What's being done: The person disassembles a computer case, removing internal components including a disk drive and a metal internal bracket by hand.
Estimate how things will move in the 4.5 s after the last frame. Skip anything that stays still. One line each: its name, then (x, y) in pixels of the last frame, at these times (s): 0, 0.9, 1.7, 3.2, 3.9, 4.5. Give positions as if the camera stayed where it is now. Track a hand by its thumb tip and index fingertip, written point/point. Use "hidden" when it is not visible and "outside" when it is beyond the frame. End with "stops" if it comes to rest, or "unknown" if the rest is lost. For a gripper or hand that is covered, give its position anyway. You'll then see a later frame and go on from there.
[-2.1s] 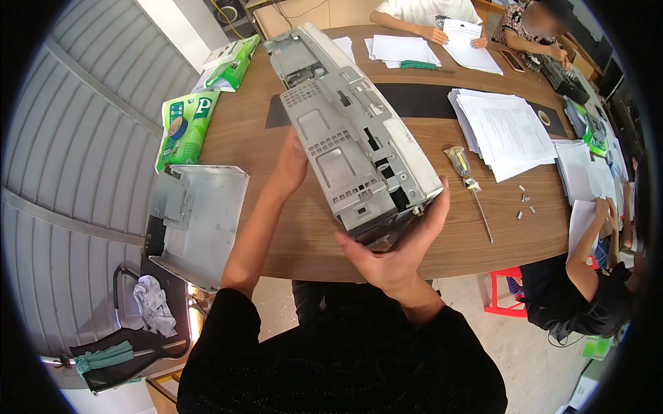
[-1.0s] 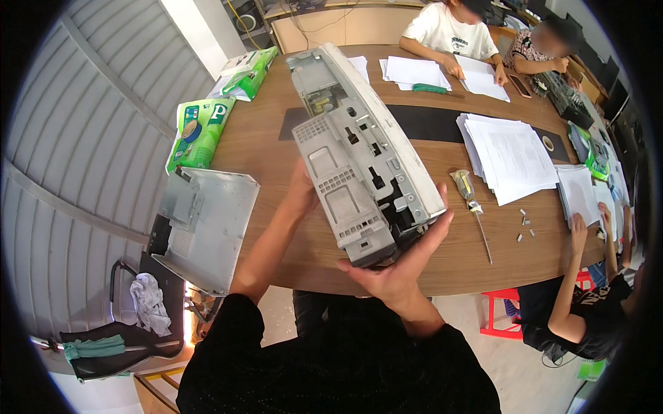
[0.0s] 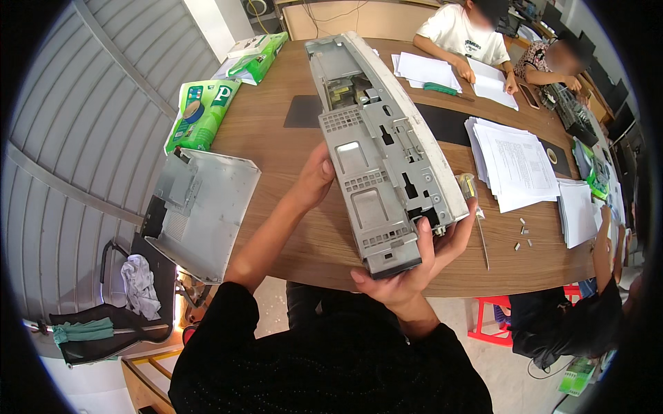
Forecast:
disk drive in metal bracket: (373, 188) (358, 192) (357, 193) (377, 178) (359, 188) (367, 188)
left hand: (328, 159)/(352, 138) (312, 166)/(342, 145) (315, 165)/(342, 146) (335, 146)/(354, 124) unknown
right hand: (347, 280)/(423, 215) (339, 281)/(398, 223) (342, 281)/(398, 222) (352, 254)/(469, 198) (322, 253)/(474, 215) (334, 253)/(429, 203)

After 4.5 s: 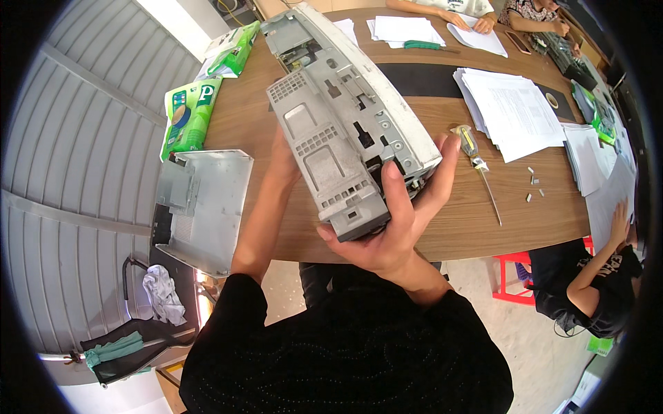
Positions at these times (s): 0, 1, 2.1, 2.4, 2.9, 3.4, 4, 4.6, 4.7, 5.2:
open gray computer case: (352, 88) (354, 81) (367, 95) stops
disk drive in metal bracket: (330, 150) (356, 137) (417, 119) (452, 91) (454, 91) (459, 89) (461, 91) (460, 90) (461, 90) (440, 98)
right hand: (316, 226)/(397, 154) (334, 217)/(456, 144) (463, 168)/(530, 100) (514, 108)/(529, 73) (513, 113)/(536, 75) (517, 117)/(538, 78) (533, 114)/(530, 84) (532, 115)/(528, 83) (533, 114)/(530, 84) (492, 132)/(534, 79)

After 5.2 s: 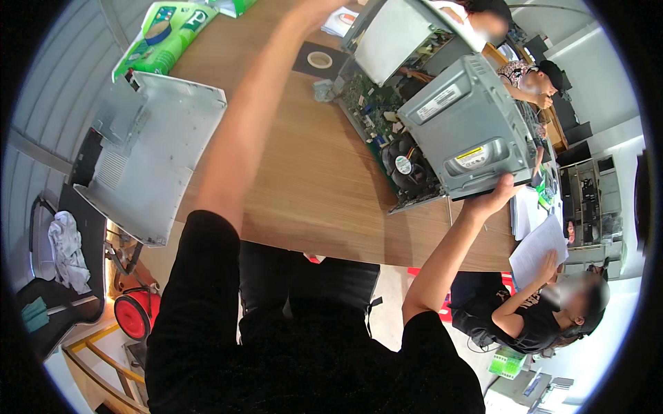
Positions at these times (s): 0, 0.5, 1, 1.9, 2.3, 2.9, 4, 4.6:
open gray computer case: (412, 91) (404, 92) (406, 103) stops
disk drive in metal bracket: (464, 129) (458, 124) (454, 111) (453, 118) (446, 194) (323, 179) (270, 233) (339, 216)
left hand: outside outside/(356, 9) (366, 39)/(345, 13) (416, 148)/(407, 127) (412, 213)/(399, 162) (294, 213)/(264, 162) (260, 280)/(233, 240) (272, 258)/(236, 201)
right hand: (510, 175)/(535, 149) (503, 157)/(528, 133) (497, 135)/(503, 130) (500, 145)/(493, 130) (476, 201)/(476, 183) (331, 258)/(328, 250) (316, 282)/(317, 218) (360, 244)/(368, 191)

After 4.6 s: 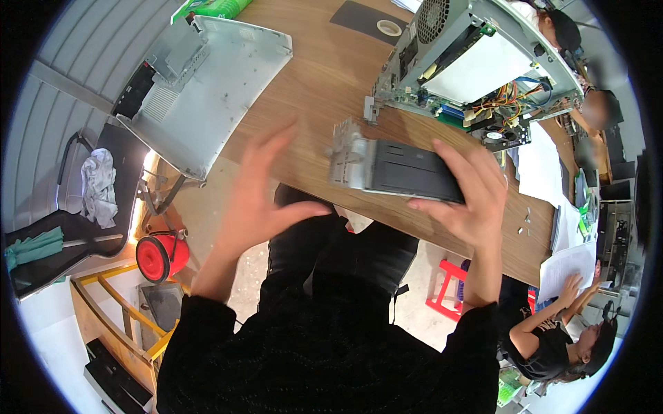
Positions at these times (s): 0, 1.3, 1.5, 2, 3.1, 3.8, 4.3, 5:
disk drive in metal bracket: (402, 169) (433, 121) (434, 126) (433, 124) (408, 201) (403, 199) (385, 144) (399, 126)
left hand: (320, 204)/(295, 132) (395, 144)/(378, 108) (398, 145)/(381, 109) (395, 146)/(379, 109) (350, 187)/(352, 161) (354, 185)/(351, 159) (379, 205)/(343, 151) (363, 131)/(364, 89)
right hand: (417, 205)/(438, 146) (451, 150)/(472, 108) (465, 151)/(484, 115) (464, 153)/(483, 118) (423, 250)/(433, 254) (388, 239)/(416, 210) (356, 206)/(377, 182) (424, 158)/(430, 148)

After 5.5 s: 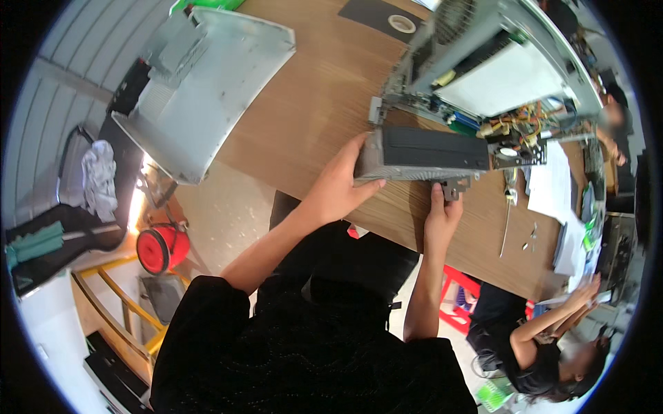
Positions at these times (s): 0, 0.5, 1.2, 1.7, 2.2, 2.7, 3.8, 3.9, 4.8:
open gray computer case: (487, 88) (487, 88) (487, 88) (487, 88) (494, 81) (436, 80) (433, 128) (432, 127) (426, 139)
disk drive in metal bracket: (423, 158) (439, 183) (448, 206) (424, 196) (435, 202) (463, 249) (465, 260) (466, 259) (489, 249)
left hand: (382, 182)/(369, 135) (381, 201)/(381, 158) (381, 232)/(390, 203) (394, 64)/outside (452, 25)/outside (384, 2)/(375, 12) (350, 84)/(350, 108) (342, 82)/(341, 101) (382, 93)/(378, 70)
right hand: (438, 184)/(441, 173) (449, 189)/(458, 179) (452, 199)/(472, 191) (361, 239)/(437, 237) (401, 241)/(450, 233) (471, 289)/(478, 268) (480, 297)/(480, 275) (481, 295)/(481, 273) (495, 294)/(492, 267)

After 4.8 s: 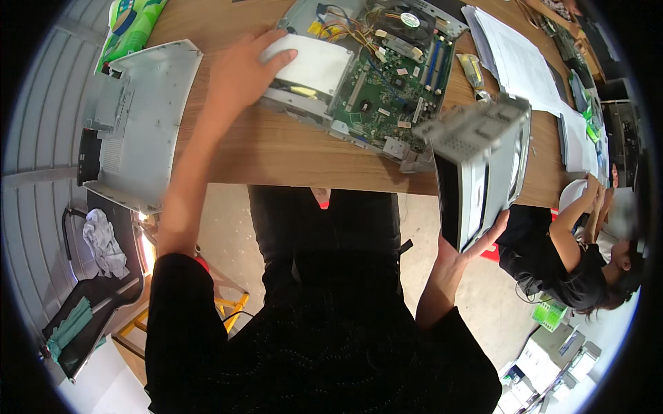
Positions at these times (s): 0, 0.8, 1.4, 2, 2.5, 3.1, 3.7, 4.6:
open gray computer case: (357, 75) (344, 78) stops
disk drive in metal bracket: (481, 166) (433, 82) (424, 98) (432, 89) (427, 101) (430, 98) (497, 114) (420, 107)
left hand: (290, 51)/(282, 32) (373, 110)/(359, 38) (355, 117)/(346, 45) (360, 105)/(349, 44) (363, 109)/(352, 51) (366, 101)/(361, 48) (388, 105)/(408, 41) (310, 94)/(312, 70)
right hand: (504, 214)/(491, 185) (465, 127)/(469, 78) (445, 145)/(454, 103) (463, 140)/(472, 94) (454, 146)/(456, 109) (460, 149)/(460, 115) (562, 107)/(512, 50) (444, 107)/(478, 74)

